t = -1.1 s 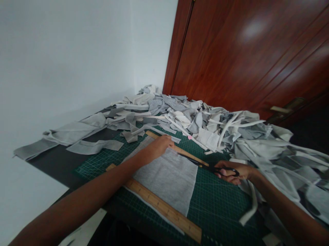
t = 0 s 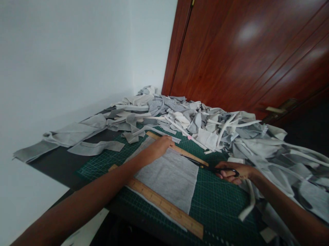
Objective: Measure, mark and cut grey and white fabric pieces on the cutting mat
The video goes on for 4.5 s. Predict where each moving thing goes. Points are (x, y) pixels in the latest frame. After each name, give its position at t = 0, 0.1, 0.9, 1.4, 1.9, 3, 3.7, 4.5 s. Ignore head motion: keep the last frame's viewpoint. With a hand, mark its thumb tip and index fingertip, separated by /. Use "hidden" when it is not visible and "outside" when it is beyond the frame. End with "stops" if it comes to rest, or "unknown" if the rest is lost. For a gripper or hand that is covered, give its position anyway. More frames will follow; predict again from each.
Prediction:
black-handled scissors: (214, 169) (214, 170) (207, 164) (208, 164) (206, 164) (205, 163) (200, 161) (198, 162)
left hand: (171, 147)/(172, 151) (172, 148)/(171, 153) (170, 159)/(173, 149) (170, 158)/(173, 150) (170, 159)/(174, 149) (166, 159)/(176, 143) stops
right hand: (221, 174)/(221, 178) (223, 172)/(222, 177) (211, 164)/(211, 172) (212, 164)/(212, 172) (212, 165)/(212, 171) (210, 163)/(210, 172) (202, 161)/(202, 169) (199, 166)/(203, 167)

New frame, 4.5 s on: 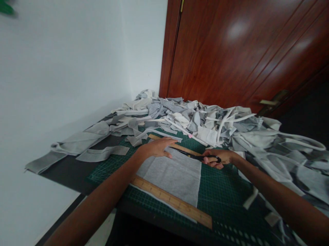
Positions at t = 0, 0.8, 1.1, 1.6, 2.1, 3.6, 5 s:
black-handled scissors: (200, 158) (192, 154) (191, 154) (192, 155) (193, 155) (188, 153) (181, 150)
left hand: (171, 158)/(179, 141) (168, 156)/(177, 140) (168, 156)/(177, 140) (169, 156)/(178, 140) (157, 149)/(165, 138) (157, 150)/(165, 141) (157, 150)/(166, 132)
right hand: (202, 162)/(206, 163) (195, 153)/(198, 160) (194, 153)/(198, 160) (193, 157)/(198, 159) (193, 156)/(197, 159) (193, 150)/(197, 159) (183, 146)/(187, 155)

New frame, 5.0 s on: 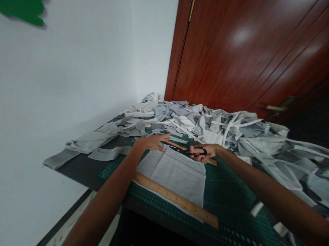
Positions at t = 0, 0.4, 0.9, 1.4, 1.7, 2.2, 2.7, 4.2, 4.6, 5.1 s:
black-handled scissors: (188, 152) (184, 150) (182, 149) (189, 150) (225, 157) (252, 167) stops
narrow wooden ruler: (182, 148) (182, 148) (182, 148) (182, 148) (182, 148) (182, 148) (188, 148) (199, 152) (193, 151) (194, 149)
left hand: (163, 151)/(172, 134) (162, 151)/(171, 133) (163, 151)/(171, 135) (163, 152)/(171, 135) (168, 146)/(171, 139) (177, 149)/(181, 147) (178, 148)/(178, 150) (192, 157)/(203, 152) (187, 154)/(192, 150) (183, 154)/(189, 151)
right hand: (189, 149)/(193, 158) (185, 148)/(189, 156) (182, 153)/(186, 154) (188, 161)/(194, 157) (230, 167)/(231, 165) (217, 160)/(212, 156) (215, 157)/(212, 155) (261, 148)/(252, 142) (218, 157)/(214, 154) (212, 162)/(213, 160)

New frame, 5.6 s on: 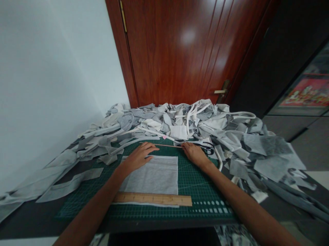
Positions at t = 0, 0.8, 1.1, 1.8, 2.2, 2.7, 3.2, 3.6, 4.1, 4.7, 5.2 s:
narrow wooden ruler: (167, 146) (139, 173) (138, 174) (150, 161) (150, 162) (148, 161) (148, 157) (154, 151) (155, 150) (165, 150) (166, 148)
left hand: (152, 156)/(159, 150) (155, 154)/(160, 155) (156, 156)/(160, 158) (158, 156)/(162, 158) (154, 182)/(160, 180) (152, 194)/(159, 192) (153, 195)/(156, 193) stops
right hand: (183, 148)/(182, 148) (164, 174)/(158, 170) (165, 175)/(155, 172) (171, 165)/(160, 161) (169, 166)/(161, 161) (162, 167)/(159, 162) (162, 159)/(159, 157) (166, 153)/(163, 151) (168, 154)/(165, 152) (173, 148)/(172, 148) (173, 150)/(171, 149)

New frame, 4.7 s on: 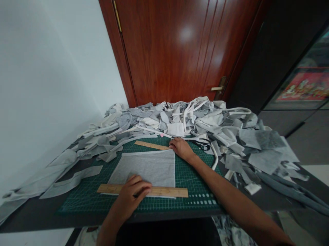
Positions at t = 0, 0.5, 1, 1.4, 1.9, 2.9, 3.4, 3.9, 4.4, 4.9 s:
narrow wooden ruler: (162, 148) (163, 145) (145, 169) (149, 160) (153, 153) (154, 150) (153, 150) (154, 150) (152, 150) (151, 151)
left hand: (150, 188)/(152, 189) (150, 188)/(152, 189) (148, 187)/(151, 189) (149, 187)/(151, 190) (149, 187)/(151, 190) (149, 186)/(151, 188) (147, 184)/(150, 185) (149, 172)/(152, 175) (148, 150)/(152, 151) (147, 152)/(151, 153)
right hand: (171, 145)/(170, 145) (170, 147)/(168, 146) (153, 172)/(150, 171) (156, 163)/(155, 162) (160, 154)/(157, 155) (162, 152)/(160, 146) (168, 149)/(165, 148) (180, 141)/(177, 142) (171, 148)/(169, 149) (171, 153)/(170, 150)

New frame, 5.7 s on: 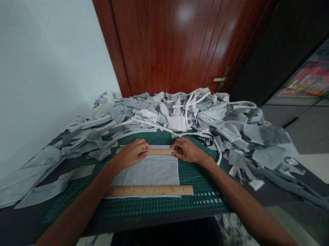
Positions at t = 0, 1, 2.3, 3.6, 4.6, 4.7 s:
pink tailor's chalk: (161, 128) (161, 128) (161, 128) (162, 130) (154, 147) (154, 147)
left hand: (148, 152)/(148, 151) (149, 151)/(150, 150) (145, 147)/(153, 146) (147, 148)/(153, 146) (151, 148)/(154, 149) (150, 148)/(154, 149)
right hand: (173, 154)/(172, 150) (173, 153)/(171, 149) (174, 148)/(172, 145) (162, 132)/(161, 131) (155, 148)/(154, 149) (156, 148)/(154, 149)

